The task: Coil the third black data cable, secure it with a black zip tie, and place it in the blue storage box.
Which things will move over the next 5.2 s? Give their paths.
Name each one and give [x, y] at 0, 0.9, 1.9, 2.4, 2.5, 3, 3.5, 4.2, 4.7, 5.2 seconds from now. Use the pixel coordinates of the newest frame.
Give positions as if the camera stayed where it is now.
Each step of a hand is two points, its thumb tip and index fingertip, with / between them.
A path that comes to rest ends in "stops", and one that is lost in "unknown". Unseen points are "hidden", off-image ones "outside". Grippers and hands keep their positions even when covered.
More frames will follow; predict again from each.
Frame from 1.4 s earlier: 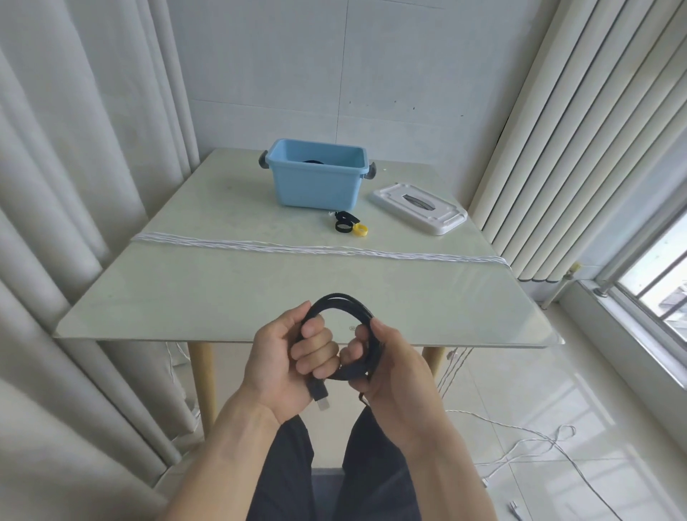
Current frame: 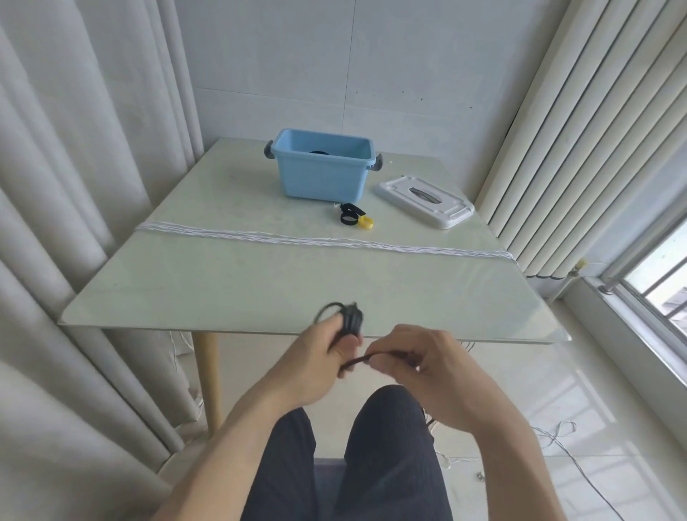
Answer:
black data cable: [343, 324] [349, 366] [294, 298] [370, 373] [364, 365] [277, 301] [326, 301] [352, 336] [283, 291] [363, 363]
left hand: [350, 332]/[354, 346] [328, 313]/[329, 348] [318, 293]/[321, 314] [364, 320]/[366, 364] [347, 313]/[345, 354] [238, 282]/[254, 290] [354, 312]/[353, 313] [322, 283]/[324, 328] [262, 259]/[271, 272] [383, 342]/[372, 373]
right hand: [371, 356]/[363, 366] [374, 339]/[361, 360] [369, 348]/[370, 381] [400, 320]/[402, 335] [394, 335]/[402, 346] [405, 365]/[401, 357] [379, 335]/[369, 335] [419, 325]/[420, 340] [388, 378]/[380, 380] [375, 364]/[399, 359]

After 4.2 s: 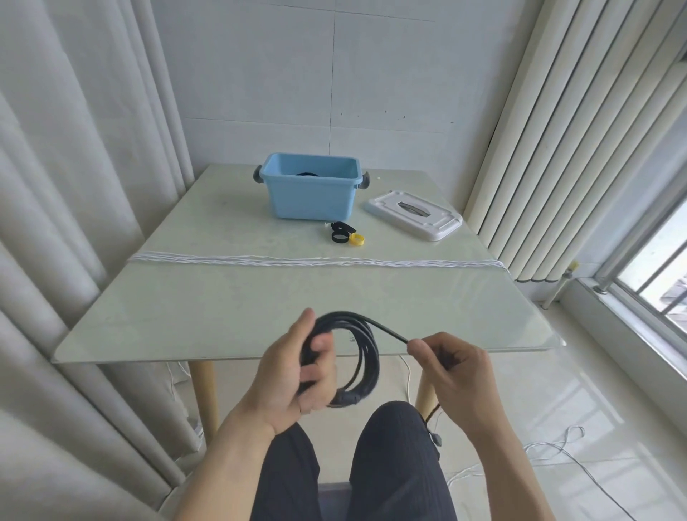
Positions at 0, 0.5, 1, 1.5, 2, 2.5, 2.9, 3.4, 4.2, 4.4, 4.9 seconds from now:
black data cable: [346, 358] [276, 316] [359, 385] [365, 387] [314, 335] [327, 344] [350, 381] [356, 390] [366, 364] [372, 351] [375, 307]
left hand: [313, 307]/[317, 352] [253, 286]/[263, 298] [377, 361]/[368, 394] [351, 334]/[334, 383] [269, 302]/[289, 326] [340, 314]/[351, 340] [362, 332]/[361, 394] [375, 393]/[369, 399] [367, 325]/[366, 348] [374, 311]/[361, 329] [379, 268]/[373, 286]
right hand: [412, 342]/[414, 358] [385, 397]/[378, 400] [371, 385]/[393, 379] [403, 349]/[410, 375] [389, 362]/[384, 353] [361, 357]/[361, 369] [363, 348]/[373, 335] [359, 336]/[379, 369] [356, 286]/[365, 325] [346, 282]/[357, 304] [371, 256]/[376, 269]

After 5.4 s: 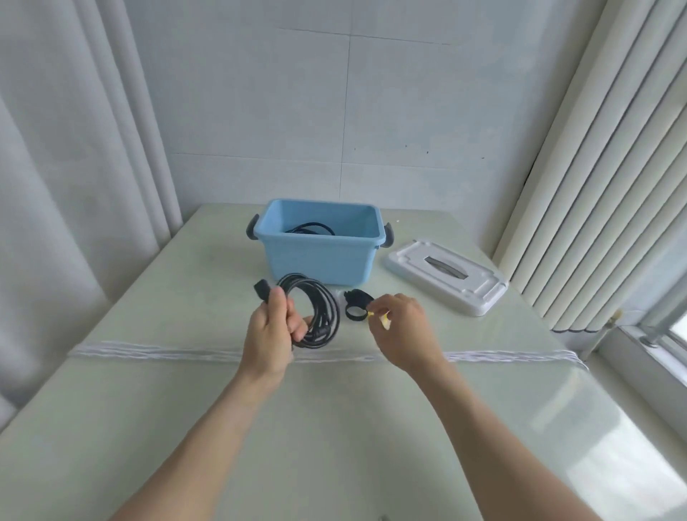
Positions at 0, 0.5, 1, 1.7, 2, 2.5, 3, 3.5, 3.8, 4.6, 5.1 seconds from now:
black data cable: [307, 310] [301, 303] [309, 304] [323, 305] [330, 308] [335, 308] [332, 308] [340, 305] [339, 307] [337, 317] [339, 323]
black cable tie strap: [360, 298] [345, 295] [350, 289] [336, 320] [347, 351] [358, 351] [349, 349] [362, 345] [365, 341] [353, 344] [380, 356]
left hand: [277, 283]/[287, 315] [275, 289]/[296, 313] [285, 292]/[318, 305] [309, 301]/[326, 322] [324, 307]/[338, 315] [336, 301]/[336, 315] [321, 297]/[332, 313] [343, 311]/[339, 294] [335, 303]/[331, 283] [346, 313]/[336, 292] [339, 320]/[339, 296]
right hand: [375, 315]/[366, 308] [354, 300]/[351, 308] [360, 290]/[340, 291] [326, 313]/[333, 323] [343, 316]/[351, 322] [338, 320]/[343, 340] [325, 328]/[323, 329] [340, 304]/[332, 311] [342, 308]/[341, 314] [350, 298]/[343, 326] [351, 306]/[359, 332]

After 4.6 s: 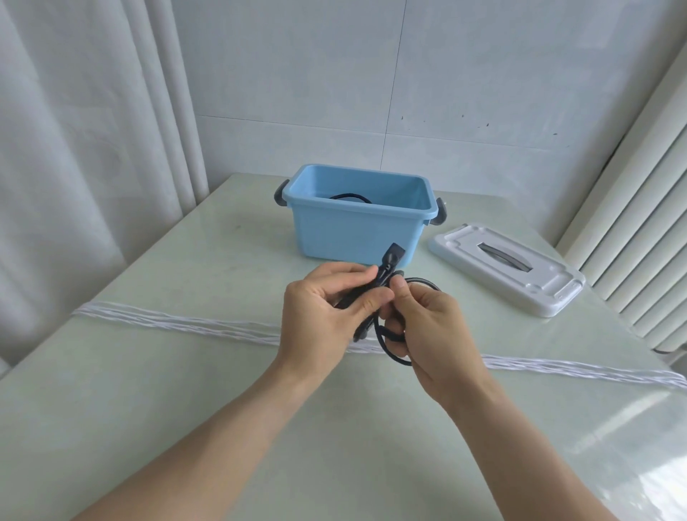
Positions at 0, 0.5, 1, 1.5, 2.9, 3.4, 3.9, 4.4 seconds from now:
black data cable: [376, 299] [377, 307] [386, 303] [380, 298] [394, 341] [397, 350] [376, 331] [370, 308]
black cable tie strap: [393, 334] [427, 353] [425, 325] [430, 332] [375, 298] [367, 298] [342, 292] [361, 287]
left hand: [389, 294]/[377, 266] [377, 303]/[379, 273] [386, 301]/[392, 274] [377, 292]/[371, 284] [377, 291]/[387, 309] [387, 330]/[378, 335] [345, 293]/[357, 313] [356, 283]/[374, 294]
right hand: [393, 276]/[381, 310] [394, 286]/[402, 320] [399, 282]/[429, 315] [393, 285]/[419, 312] [386, 305]/[387, 280] [390, 323]/[386, 303] [361, 304]/[391, 278] [377, 299]/[373, 318]

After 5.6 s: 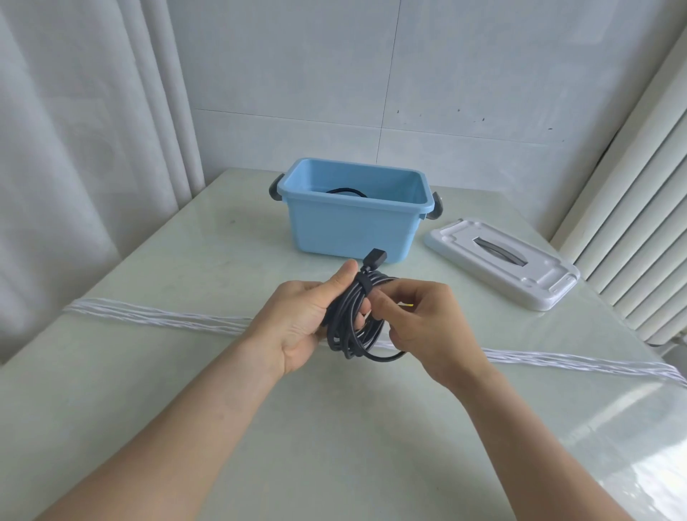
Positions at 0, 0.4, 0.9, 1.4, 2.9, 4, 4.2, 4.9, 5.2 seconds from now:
black data cable: [357, 314] [372, 297] [377, 297] [372, 292] [380, 299] [369, 326] [374, 333] [374, 349] [381, 349]
black cable tie strap: [365, 284] [376, 280] [381, 283] [374, 281] [378, 283] [371, 285] [378, 286] [391, 289] [393, 305]
left hand: [358, 262]/[366, 299] [377, 301]/[365, 287] [373, 295]/[374, 289] [360, 282]/[354, 276] [373, 290]/[376, 284] [374, 283]/[364, 293] [374, 284]/[363, 298] [383, 305]/[371, 313] [388, 309]/[380, 310]
right hand: [371, 294]/[369, 312] [387, 288]/[381, 305] [391, 294]/[382, 317] [370, 299]/[375, 327] [398, 259]/[385, 281] [365, 295]/[371, 281] [371, 302]/[378, 282] [396, 293]/[392, 279] [397, 299]/[395, 297]

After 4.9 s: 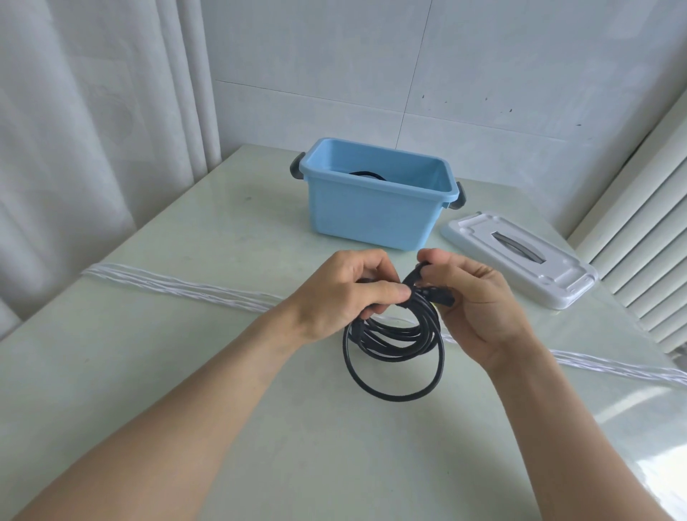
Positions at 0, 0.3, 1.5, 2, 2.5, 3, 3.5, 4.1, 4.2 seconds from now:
black data cable: [394, 333] [401, 334] [392, 313] [391, 321] [394, 316] [389, 320] [389, 329] [394, 248] [394, 173]
black cable tie strap: [415, 275] [416, 291] [398, 274] [402, 277] [403, 272] [391, 274] [394, 276] [392, 216] [387, 157]
left hand: [406, 291]/[392, 298] [412, 295]/[402, 295] [391, 265]/[387, 264] [397, 266]/[388, 279] [392, 270]/[400, 256] [387, 266]/[396, 271] [392, 270]/[395, 289] [388, 225]/[380, 214] [385, 176]/[375, 154]
right hand: [420, 279]/[416, 265] [418, 286]/[418, 283] [400, 301]/[396, 265] [386, 314]/[380, 291] [388, 300]/[390, 268] [387, 283]/[387, 261] [387, 285]/[395, 284] [459, 239]/[449, 234] [459, 252]/[456, 244]

